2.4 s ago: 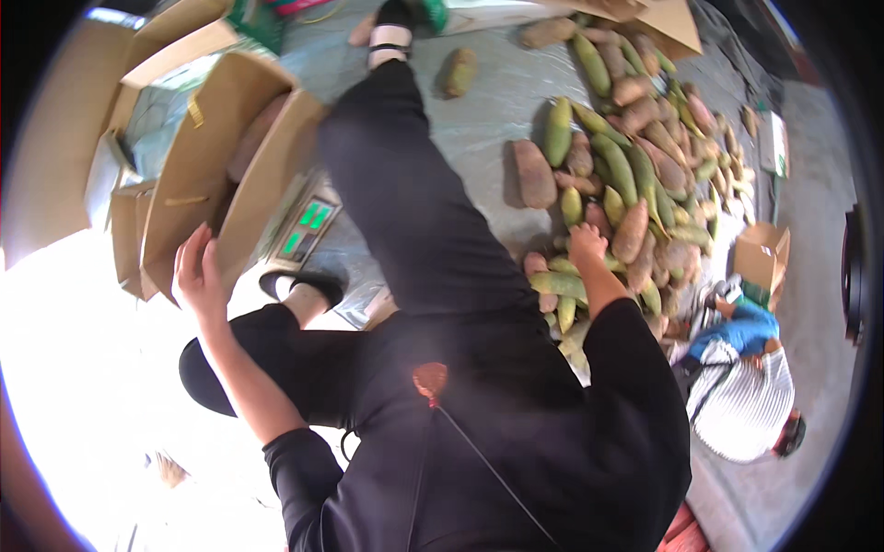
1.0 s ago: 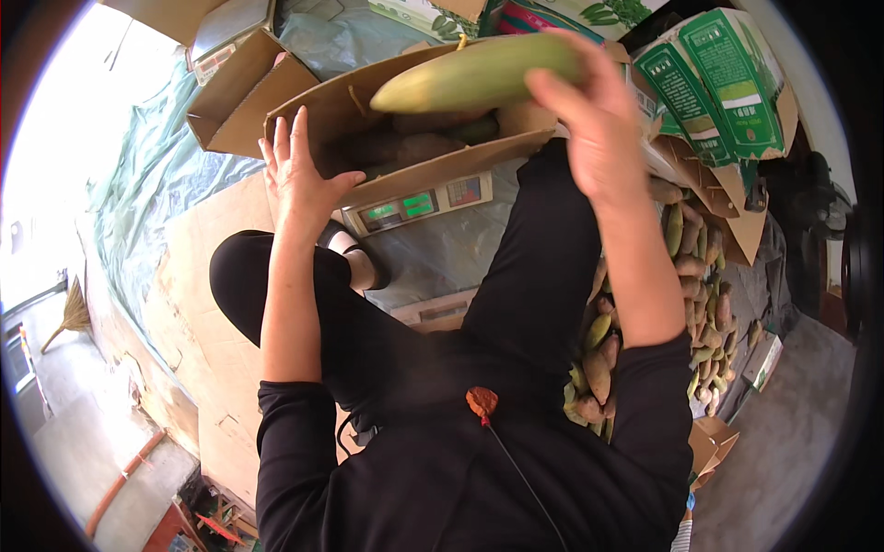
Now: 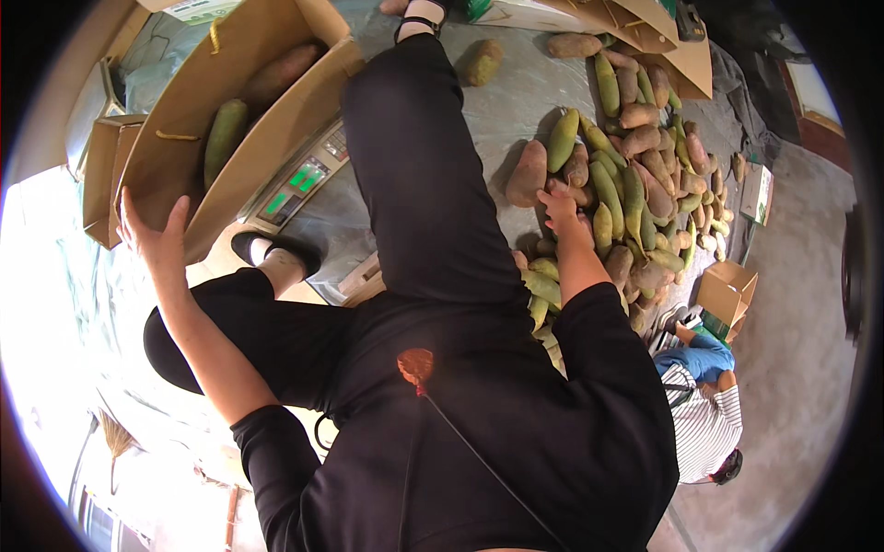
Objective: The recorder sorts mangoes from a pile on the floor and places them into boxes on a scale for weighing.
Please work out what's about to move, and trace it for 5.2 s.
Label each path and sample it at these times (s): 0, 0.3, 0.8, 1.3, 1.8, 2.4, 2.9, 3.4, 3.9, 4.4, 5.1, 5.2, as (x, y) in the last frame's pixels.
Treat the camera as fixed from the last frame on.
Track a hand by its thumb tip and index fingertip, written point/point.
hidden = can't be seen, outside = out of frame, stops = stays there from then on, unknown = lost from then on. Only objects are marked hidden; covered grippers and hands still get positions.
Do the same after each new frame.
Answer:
cardboard box with yellow handles: (235, 124) (236, 129) (236, 119) (223, 123) (215, 134) (230, 142) (254, 129) (243, 137) (249, 130) (231, 128) (230, 114) (226, 119)
large reddish-brown radish: (526, 172) (531, 176) (539, 167) (507, 24) (227, 111) (217, 173) stops
left hand: (181, 200)/(126, 187) (169, 192)/(116, 189) (173, 192)/(121, 190) (182, 186)/(127, 184) (166, 183)/(124, 186) (156, 185)/(120, 185) unknown
right hand: (537, 191)/(545, 194) (536, 191)/(550, 194) (523, 179)/(529, 182) (511, 58)/(524, 23) (243, 119)/(213, 73) (257, 11)/outside outside outside outside (319, 14)/(362, 5) (343, 8)/(363, 3) (339, 13)/(359, 10)

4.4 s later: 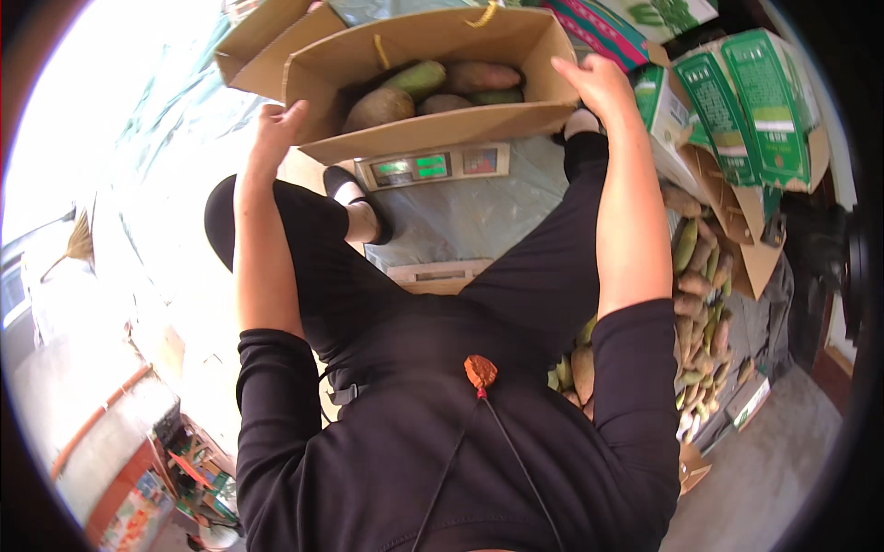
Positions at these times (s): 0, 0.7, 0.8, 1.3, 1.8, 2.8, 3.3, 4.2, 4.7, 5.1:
cardboard box with yellow handles: (431, 86) (431, 74) (424, 75) (292, 111) (228, 313) (293, 356) (291, 356) (300, 339) stops
left hand: (307, 103)/(284, 110) (304, 113)/(303, 120) (302, 108)/(300, 118) (224, 175)/(219, 181) (232, 363)/(237, 373) (237, 320)/(229, 314) (327, 321)/(314, 304) (238, 129)/(235, 123) (276, 76)/(280, 65) (296, 84)/(291, 91)
right hand: (554, 64)/(579, 79) (568, 71)/(578, 77) (563, 73)/(573, 80) (388, 26)/(412, 25) (259, 254)/(264, 245) (321, 97)/(330, 92) (512, 110)/(533, 128) (493, 143)/(495, 127) (481, 135)/(484, 114) (476, 121)/(478, 97)

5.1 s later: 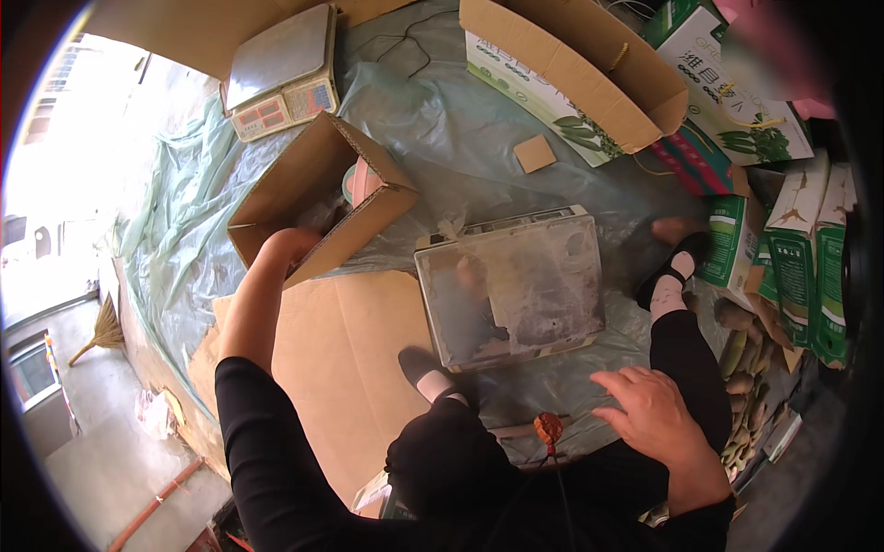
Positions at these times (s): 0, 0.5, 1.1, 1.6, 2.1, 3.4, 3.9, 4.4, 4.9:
left hand: (332, 252)/(325, 250) (333, 248)/(329, 252) (315, 226)/(305, 232) (311, 225)/(304, 225) (316, 225)/(307, 227) (308, 221)/(299, 227) (323, 219)/(316, 220) (327, 234)/(324, 228) (310, 230)/(309, 230)
right hand: (598, 415)/(601, 381) (594, 415)/(593, 378) (593, 416)/(589, 377) (597, 419)/(592, 379) (597, 420)/(591, 379) (593, 420)/(588, 380) (598, 424)/(596, 383) (582, 434)/(577, 392) (579, 436)/(577, 401)

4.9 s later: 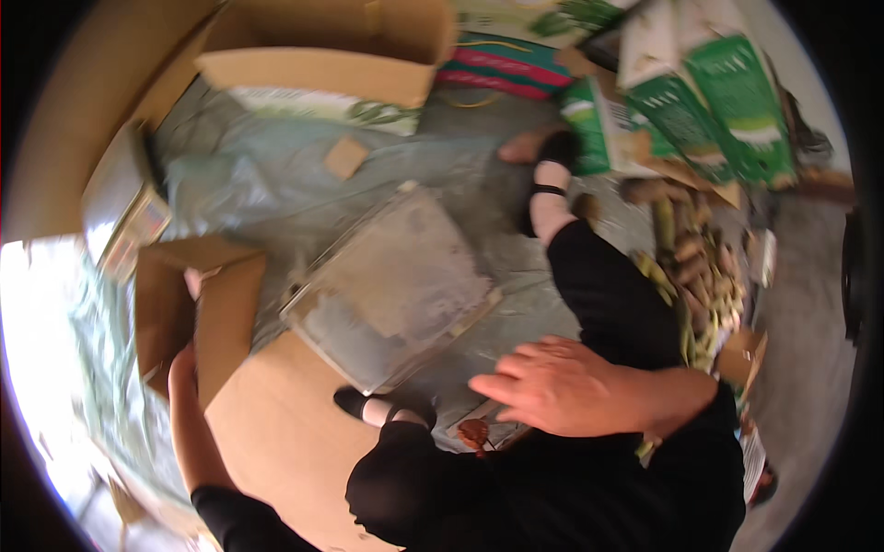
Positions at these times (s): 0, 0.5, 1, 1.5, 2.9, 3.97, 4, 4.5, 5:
green and white cardboard box with yellow handles: (739, 94) (739, 94) (739, 94) (753, 81) (387, 317) (327, 281) (330, 281) (343, 278) (359, 283)
brown radish: hidden hidden hidden hidden hidden (628, 375) (628, 375) (626, 351) (717, 264)
left hand: (208, 322)/(209, 321) (147, 352)/(144, 343) (454, 456)/(464, 425) (457, 377)/(453, 357) (434, 462)/(401, 463) (371, 406)/(354, 389) (373, 405)/(357, 387) (392, 404)/(372, 388) (405, 406)/(393, 394)
right hand: (510, 417)/(484, 385) (514, 438)/(507, 412) (784, 266)/(807, 221) (794, 139)/(781, 125) (522, 324)/(511, 324) (630, 386)/(632, 366) (631, 388)/(633, 367) (622, 374)/(638, 346) (700, 277)/(739, 240)

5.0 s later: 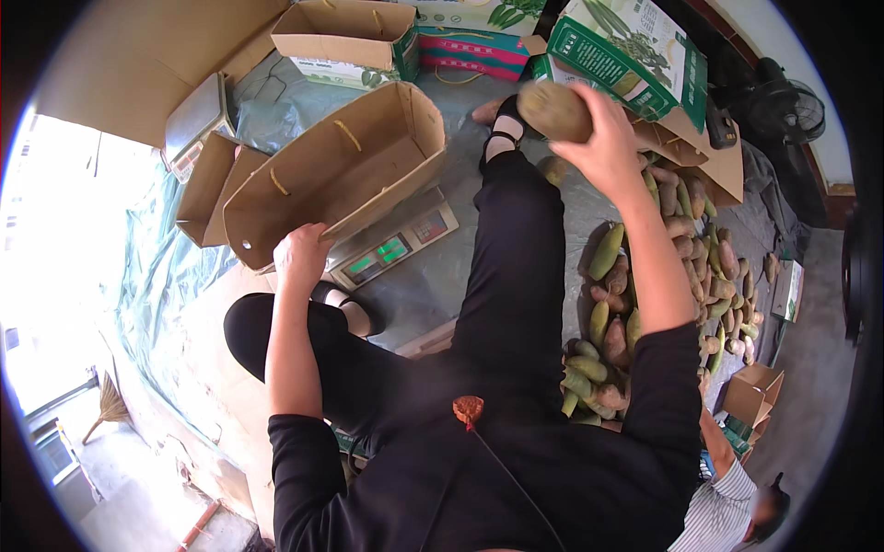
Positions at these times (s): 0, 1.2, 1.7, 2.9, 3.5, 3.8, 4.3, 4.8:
brown radish: (554, 110) (376, 187) stops
small yellow-green radish: (598, 323) (598, 323) (598, 323) (590, 326) (610, 158) (423, 111) (377, 200) hidden
right hand: (561, 138)/(572, 87) (437, 124)/(423, 100) (612, 275)/(618, 258) (593, 296)/(591, 293) (645, 152)/(626, 149) (471, 63)/(451, 84) (336, 151)/(335, 144) (630, 259)/(634, 259)

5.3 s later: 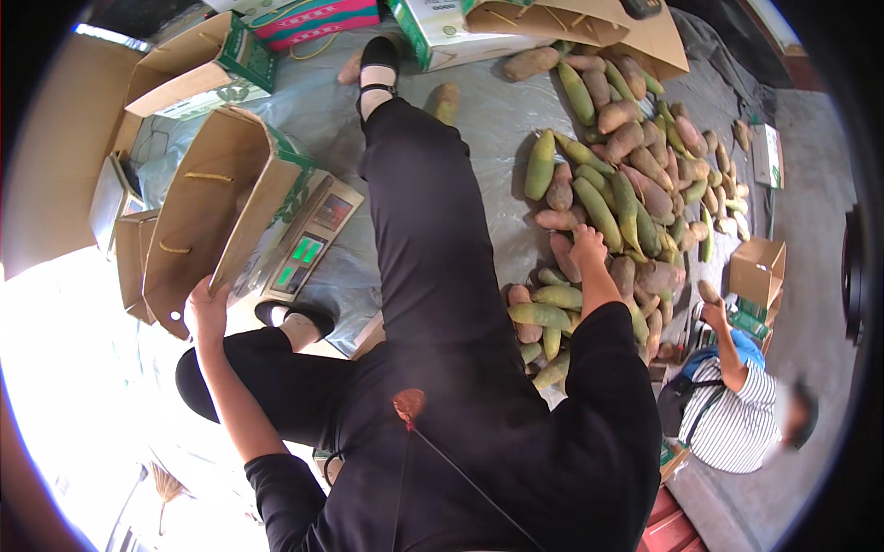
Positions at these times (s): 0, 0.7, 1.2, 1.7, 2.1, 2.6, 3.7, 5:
green and white cardboard box with yellow handles: (224, 218) (217, 213) (217, 218) (214, 219) (225, 214) (225, 220) (202, 228) (225, 215)
long green radish: hidden (591, 221) (318, 46) (222, 240) (222, 240) (222, 240) (222, 240) hidden
tapered green radish: (626, 207) (626, 207) (626, 207) (626, 207) (626, 207) (620, 203) (579, 190) (225, 215)
right hand: (573, 245)/(579, 231) (601, 214)/(608, 197) (356, 38)/outside (176, 228)/(174, 202) (454, 74)/(458, 54) (620, 238)/(636, 235) (595, 186)/(590, 193) (447, 89)/(442, 80)

